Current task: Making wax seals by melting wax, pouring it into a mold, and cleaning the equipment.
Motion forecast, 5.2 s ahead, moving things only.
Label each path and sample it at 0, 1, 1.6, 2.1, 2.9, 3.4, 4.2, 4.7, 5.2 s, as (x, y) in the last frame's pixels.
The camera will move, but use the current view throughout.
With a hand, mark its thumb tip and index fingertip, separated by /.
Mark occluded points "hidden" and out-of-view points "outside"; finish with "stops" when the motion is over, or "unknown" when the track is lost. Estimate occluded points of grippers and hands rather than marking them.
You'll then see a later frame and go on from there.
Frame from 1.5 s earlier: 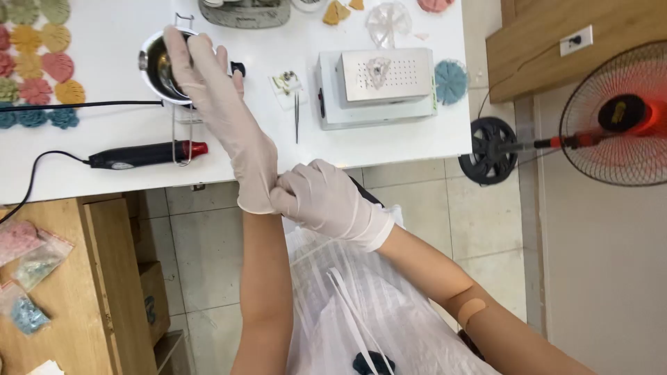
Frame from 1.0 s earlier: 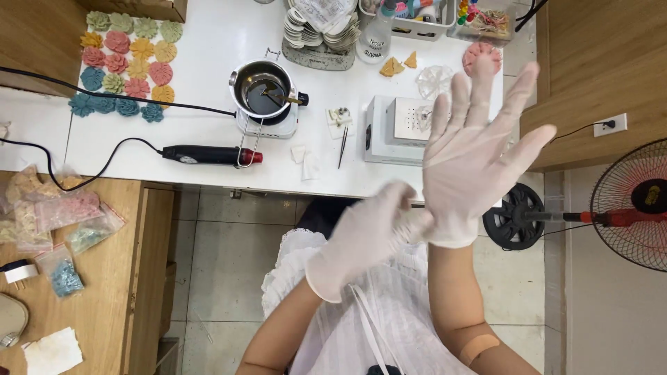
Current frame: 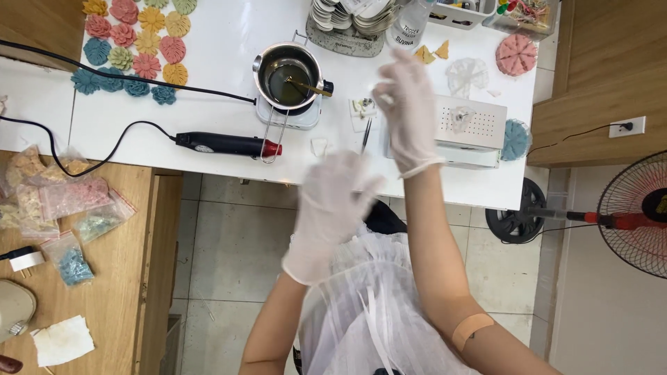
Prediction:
steel melting pot with wire handle: (288, 77) (335, 78) (436, 107) (449, 104) (453, 102) (450, 100) stops
small gold spoon: (305, 86) (351, 80) (474, 130) (475, 132) (482, 125) (492, 125) (505, 128) stops
left hand: (381, 177)/(360, 156) (305, 125)/(325, 158) (393, 152)/(400, 181) (408, 151)/(409, 178) (410, 145)/(413, 174) (408, 144)/(411, 172) stops
right hand: (391, 67)/(394, 49) (377, 90)/(367, 81) (502, 142)/(487, 138) (499, 140)/(485, 137) (510, 138)/(497, 134) (521, 137)/(508, 135) (533, 141)/(517, 137) (531, 140)/(518, 135) (521, 140)/(511, 135)

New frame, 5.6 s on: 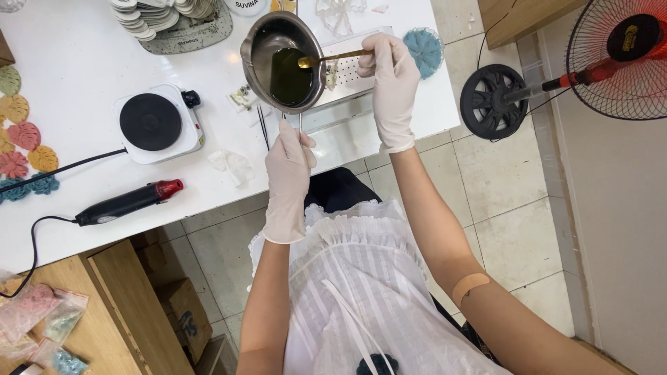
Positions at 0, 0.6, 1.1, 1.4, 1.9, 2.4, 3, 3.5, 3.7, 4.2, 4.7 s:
steel melting pot with wire handle: (283, 63) (288, 53) (284, 55) (281, 56) (278, 55) (278, 55) (283, 53) (289, 50) (288, 51) (282, 50) (276, 50)
small gold spoon: (335, 57) (332, 57) (352, 55) (358, 56) (359, 53) (352, 56) (336, 46) (331, 54) (336, 51) (352, 48) (357, 49)
left hand: (284, 124)/(309, 148) (289, 117)/(311, 142) (283, 117)/(307, 141) (283, 118)/(306, 141) (279, 116)/(303, 142) (277, 115)/(302, 141) (283, 113)/(305, 140) (287, 111)/(308, 139) (286, 112)/(308, 138) (280, 112)/(304, 137) (274, 111)/(298, 139)
right hand: (381, 42)/(367, 44) (379, 38)/(366, 41) (403, 39)/(388, 44) (409, 39)/(395, 44) (406, 36)/(392, 40) (378, 46)/(369, 49) (380, 21)/(367, 28) (379, 29)/(365, 35) (384, 27)/(370, 32) (402, 26)/(389, 33) (405, 27)/(392, 36)

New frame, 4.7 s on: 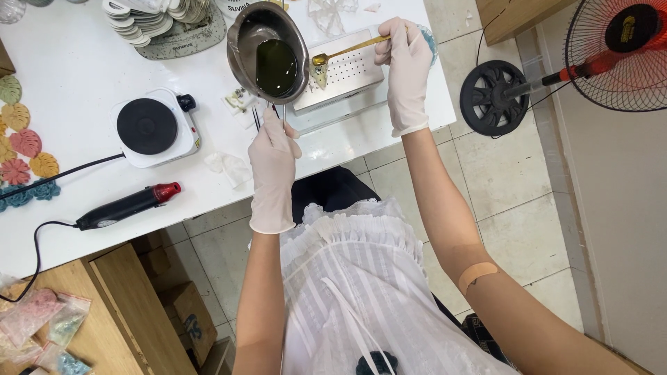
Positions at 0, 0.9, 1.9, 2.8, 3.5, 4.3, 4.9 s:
small gold spoon: (349, 49) (344, 46) (333, 52) (350, 49) (344, 45) (314, 53) (310, 57)
right hand: (396, 25)/(383, 35) (382, 22)/(370, 28) (378, 25)/(365, 31) (395, 26)/(382, 34) (390, 22)/(378, 29) (359, 34)/(346, 38) (356, 34)/(342, 39)

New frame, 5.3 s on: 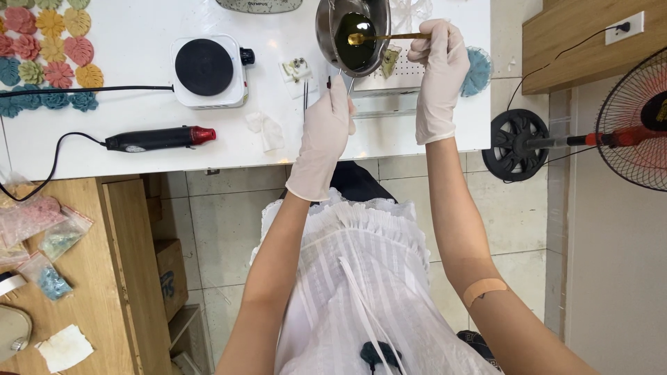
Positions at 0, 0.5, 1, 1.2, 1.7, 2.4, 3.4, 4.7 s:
steel melting pot with wire handle: (352, 29) (363, 21) (363, 20) (364, 19) (362, 18) (355, 25) stops
small gold spoon: (388, 37) (395, 34) (405, 29) (403, 35) (401, 41) (419, 48) (428, 44) (411, 50)
right hand: (441, 27)/(425, 29) (450, 27)/(433, 28) (454, 24)/(438, 23) (450, 25)/(434, 26) (455, 32)/(438, 35) (472, 41)/(454, 45) (468, 34)/(455, 36) (464, 41)/(447, 45)

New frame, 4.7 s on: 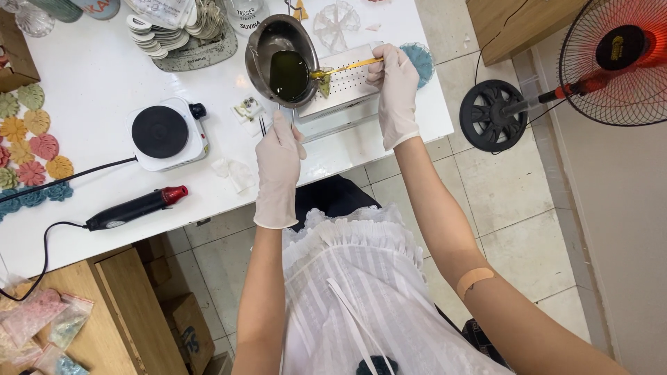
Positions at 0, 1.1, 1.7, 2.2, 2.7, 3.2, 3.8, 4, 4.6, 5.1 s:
steel melting pot with wire handle: (282, 61) (281, 61) (288, 61) (284, 63) (282, 63) (282, 62) (286, 64) (279, 62) (177, 119) (168, 131)
small gold spoon: (345, 68) (350, 64) (329, 70) (348, 70) (356, 72) (352, 77) (329, 59) (306, 72) (188, 124) (188, 124)
small clear triangular mold: (323, 84) (323, 84) (323, 84) (323, 84) (323, 84) (323, 84) (323, 84) (323, 84) (316, 78) (314, 73)
left hand: (278, 113)/(299, 142) (279, 113)/(299, 140) (284, 114)/(304, 141) (281, 115)/(300, 142) (278, 114)/(299, 141) (279, 114)/(300, 141) (282, 116)/(303, 143) (272, 117)/(299, 145) (184, 170)/(221, 179) (174, 175)/(209, 185)
right hand: (389, 47)/(376, 55) (388, 48)/(377, 50) (369, 49)/(357, 56) (392, 50)/(377, 58) (401, 53)/(387, 59) (374, 67)/(367, 72) (372, 39)/(360, 43) (344, 45)/(332, 48) (328, 103)/(323, 53) (325, 96)/(318, 57)

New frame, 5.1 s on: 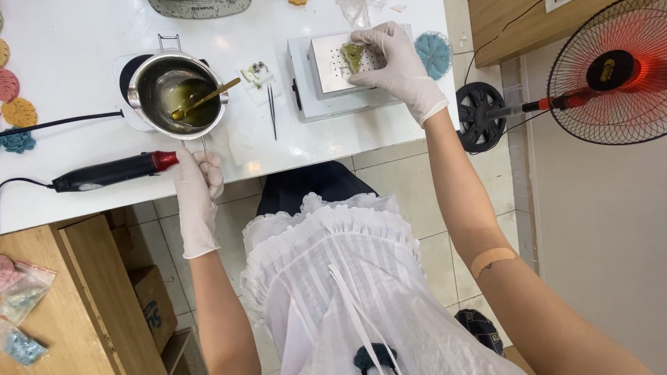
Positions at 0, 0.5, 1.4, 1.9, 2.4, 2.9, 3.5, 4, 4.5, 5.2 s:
steel melting pot with wire handle: (177, 96) (169, 93) (167, 89) (161, 97) (164, 101) (157, 93) stops
small clear triangular mold: (352, 56) (367, 48) (447, 104) (438, 110) stops
small pale pink wax scrap: (397, 8) (397, 8) (397, 8) (397, 8) (397, 8) (397, 8) (397, 8) (397, 8) (397, 8) outside
left hand: (179, 147)/(216, 163) (171, 144)/(208, 160) (165, 140)/(204, 146) (157, 149)/(190, 155) (164, 154)/(192, 156) (158, 148)/(188, 149) (140, 198)/(79, 218) (173, 198)/(94, 229) (177, 183)/(101, 211) (271, 157)/(213, 132)
right hand: (353, 82)/(353, 39) (362, 79)/(367, 36) (440, 122)/(456, 93) (432, 124)/(447, 100) (431, 127)/(458, 97) (391, 142)/(399, 123) (314, 179)/(306, 172) (355, 168)/(350, 157) (421, 21)/(420, 4) (430, 3)/(432, 1)

